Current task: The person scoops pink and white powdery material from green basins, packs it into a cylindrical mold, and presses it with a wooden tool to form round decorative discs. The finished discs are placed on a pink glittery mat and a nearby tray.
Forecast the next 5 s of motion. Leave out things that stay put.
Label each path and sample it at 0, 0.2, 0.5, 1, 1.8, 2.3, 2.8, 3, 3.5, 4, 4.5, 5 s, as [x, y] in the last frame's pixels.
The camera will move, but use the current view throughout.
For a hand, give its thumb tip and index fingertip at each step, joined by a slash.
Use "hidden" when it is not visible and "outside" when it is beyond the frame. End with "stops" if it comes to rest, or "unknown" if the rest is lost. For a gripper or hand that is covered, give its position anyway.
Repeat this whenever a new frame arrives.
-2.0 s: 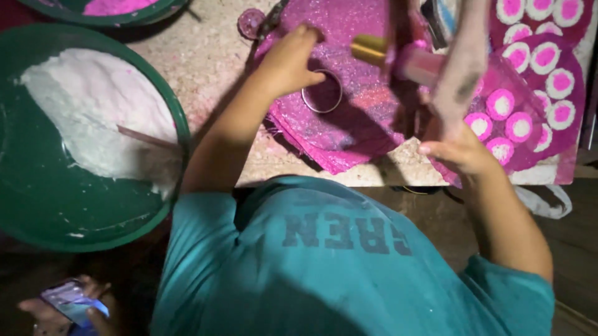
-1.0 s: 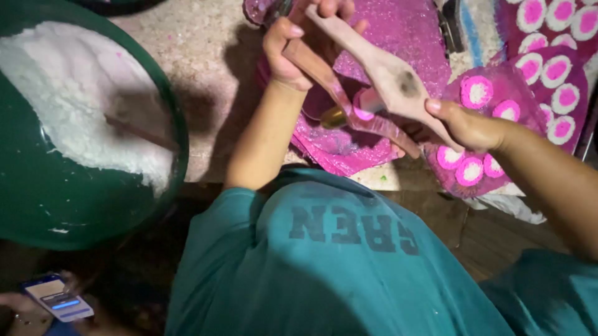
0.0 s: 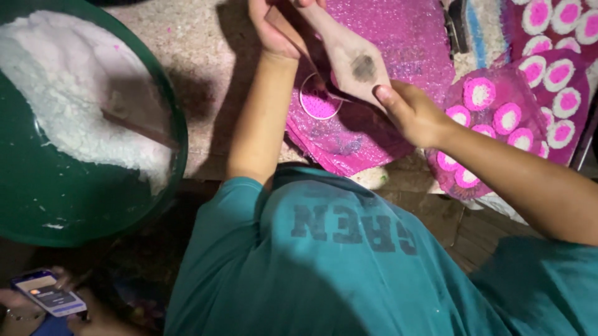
wooden dough press with brass nozzle: [348, 67] [341, 74] [379, 79] [482, 74] [486, 73] [452, 76] [362, 62] [342, 57] [342, 46] [364, 58] [480, 50] [499, 66]
white ring mold: [320, 96] [320, 96] [320, 96] [324, 94] [312, 55] [319, 74] [320, 79] [320, 79] [320, 79] [320, 79] [320, 75] [329, 28]
round tray with pink mesh mat: [369, 82] [369, 82] [369, 82] [369, 82] [375, 69] [374, 74] [374, 74] [374, 74] [374, 74] [374, 74] [374, 74] [372, 66]
right hand: [381, 89]/[375, 102] [374, 93]/[366, 112] [419, 93]/[403, 120] [530, 121]/[452, 110] [522, 123]/[452, 106] [491, 122]/[426, 104] [401, 71]/[386, 108] [378, 69]/[378, 109] [370, 61]/[379, 85] [401, 71]/[404, 95] [522, 88]/[454, 91] [524, 112]/[459, 105]

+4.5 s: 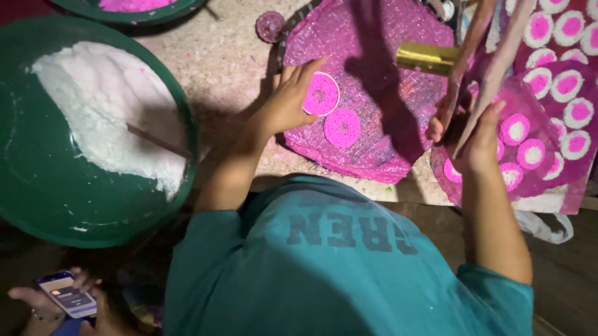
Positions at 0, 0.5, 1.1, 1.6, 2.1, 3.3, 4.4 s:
wooden dough press with brass nozzle: [469, 67] [490, 82] [443, 83] [397, 81] [344, 72] [336, 73] [443, 82]
white ring mold: [319, 94] [328, 50] [323, 79] [318, 90] [318, 90] [318, 90] [318, 83]
wooden spatula with pink dough: hidden outside outside [154, 4] [117, 28] stops
left hand: [320, 118]/[325, 53] [294, 46]/[287, 8] [324, 106]/[328, 100] [230, 30]/[177, 12] outside/[281, 14] [256, 10]/[279, 28] [310, 107]/[308, 102]
right hand: [511, 103]/[448, 106] [516, 125]/[454, 120] [475, 113]/[417, 115] [436, 107]/[389, 118] [381, 73]/[378, 108] [364, 76]/[374, 90] [466, 114]/[426, 121]

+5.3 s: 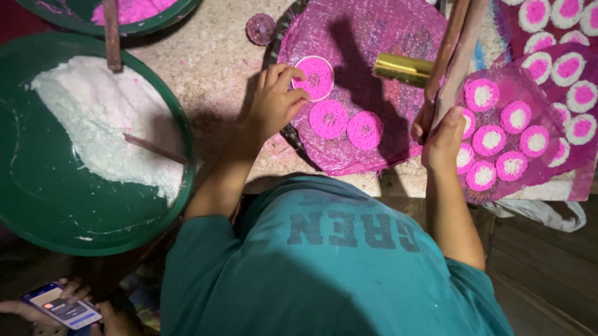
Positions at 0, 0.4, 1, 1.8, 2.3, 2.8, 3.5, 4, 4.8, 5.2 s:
wooden dough press with brass nozzle: [441, 75] [442, 79] [441, 88] [331, 215] [256, 166] outside outside outside outside outside
white ring mold: [312, 78] [313, 79] [317, 75] [350, 13] stops
wooden spatula with pink dough: [111, 35] [111, 35] [111, 35] [111, 35] [111, 35] outside outside outside outside outside
left hand: [307, 103]/[306, 98] [300, 83]/[310, 62] [316, 102]/[318, 35] [329, 215]/[343, 206] [205, 158]/[225, 141] outside outside outside outside outside
right hand: [464, 109]/[427, 120] [460, 112]/[424, 121] [459, 121]/[423, 127] [377, 231]/[384, 193] [346, 208]/[361, 180] unknown

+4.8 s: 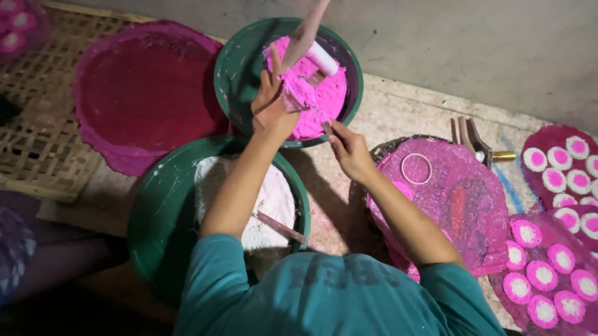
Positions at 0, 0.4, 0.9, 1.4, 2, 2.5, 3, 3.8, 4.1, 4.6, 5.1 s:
wooden dough press with brass nozzle: [297, 79] [296, 81] [301, 109] [300, 110] [267, 79] [232, 66] [345, 135] [445, 190] [527, 225] [511, 221] [481, 213]
white ring mold: [416, 169] [416, 169] [416, 169] [416, 169] [416, 169] [416, 169] [416, 169] [416, 169] [416, 169] [416, 169] [395, 202]
round tray with pink mesh mat: [439, 205] [439, 205] [439, 205] [439, 205] [439, 205] [439, 205] [439, 205] [439, 205] [432, 199] [429, 197] [444, 204]
wooden spatula with pink dough: [331, 133] [348, 104] [366, 107] [365, 109] [315, 120] [326, 112] [302, 115] stops
left hand: [307, 90]/[270, 45] [293, 89]/[273, 43] [314, 126]/[310, 99] [308, 125]/[304, 102] [280, 86]/[270, 64] [252, 78]/[243, 69] [327, 174]/[333, 152] [409, 198]/[421, 183] [383, 151]/[382, 145] [368, 211]/[365, 190] [399, 212]/[398, 191]
right hand: [332, 136]/[329, 119] [357, 110]/[350, 101] [328, 121]/[324, 110] [323, 122]/[322, 116] [325, 129]/[318, 112] [332, 125]/[323, 113] [402, 96]/[407, 40] [462, 252]/[442, 221] [507, 273]/[499, 237] [498, 265]/[489, 235] [493, 258]/[471, 237]

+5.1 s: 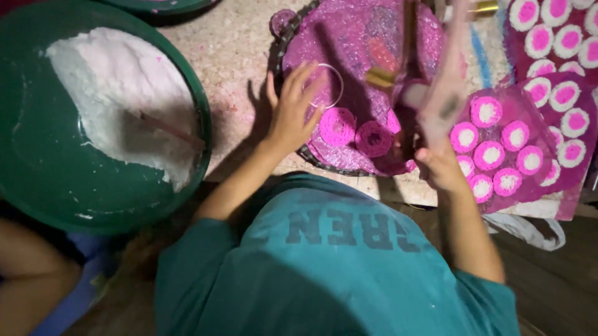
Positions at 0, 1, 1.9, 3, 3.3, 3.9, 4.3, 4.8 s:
wooden dough press with brass nozzle: [420, 93] [347, 71] [408, 59] [398, 56] [369, 24] [367, 15] [354, 23] [479, 19]
white ring mold: [322, 87] [343, 51] [343, 51] [343, 51] [343, 51] [343, 51] [343, 51] [338, 49]
left hand: [325, 101]/[323, 73] [267, 7]/[288, 15] [321, 42]/[329, 16] outside outside outside outside [349, 62]/outside
right hand: [422, 149]/[406, 123] [379, 90]/[388, 112] [441, 86]/[424, 108] [439, 82]/[406, 110] [400, 36]/[400, 77] [394, 31]/[399, 45] [381, 37]/[385, 60] [505, 49]/[467, 72]

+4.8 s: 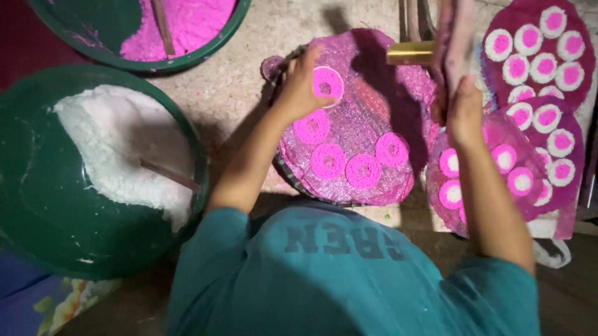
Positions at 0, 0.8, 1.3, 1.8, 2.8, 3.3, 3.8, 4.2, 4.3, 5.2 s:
wooden dough press with brass nozzle: [444, 54] [438, 138] [268, 231] [30, 148] outside outside outside [24, 10] [21, 17] outside
white ring mold: [324, 87] [350, 121] [348, 97] stops
wooden spatula with pink dough: [163, 28] [163, 28] [163, 28] [163, 28] outside outside outside outside outside outside
left hand: [334, 98]/[319, 47] [365, 158]/[388, 106] [260, 237]/[283, 213] outside/[33, 150] outside outside outside [46, 26]/outside [65, 39]/[32, 1] [2, 16]/outside
right hand: [470, 78]/[442, 99] [431, 183]/[425, 175] [300, 247]/[306, 202] [148, 118]/[144, 102] outside outside outside outside [32, 20]/[26, 8] outside

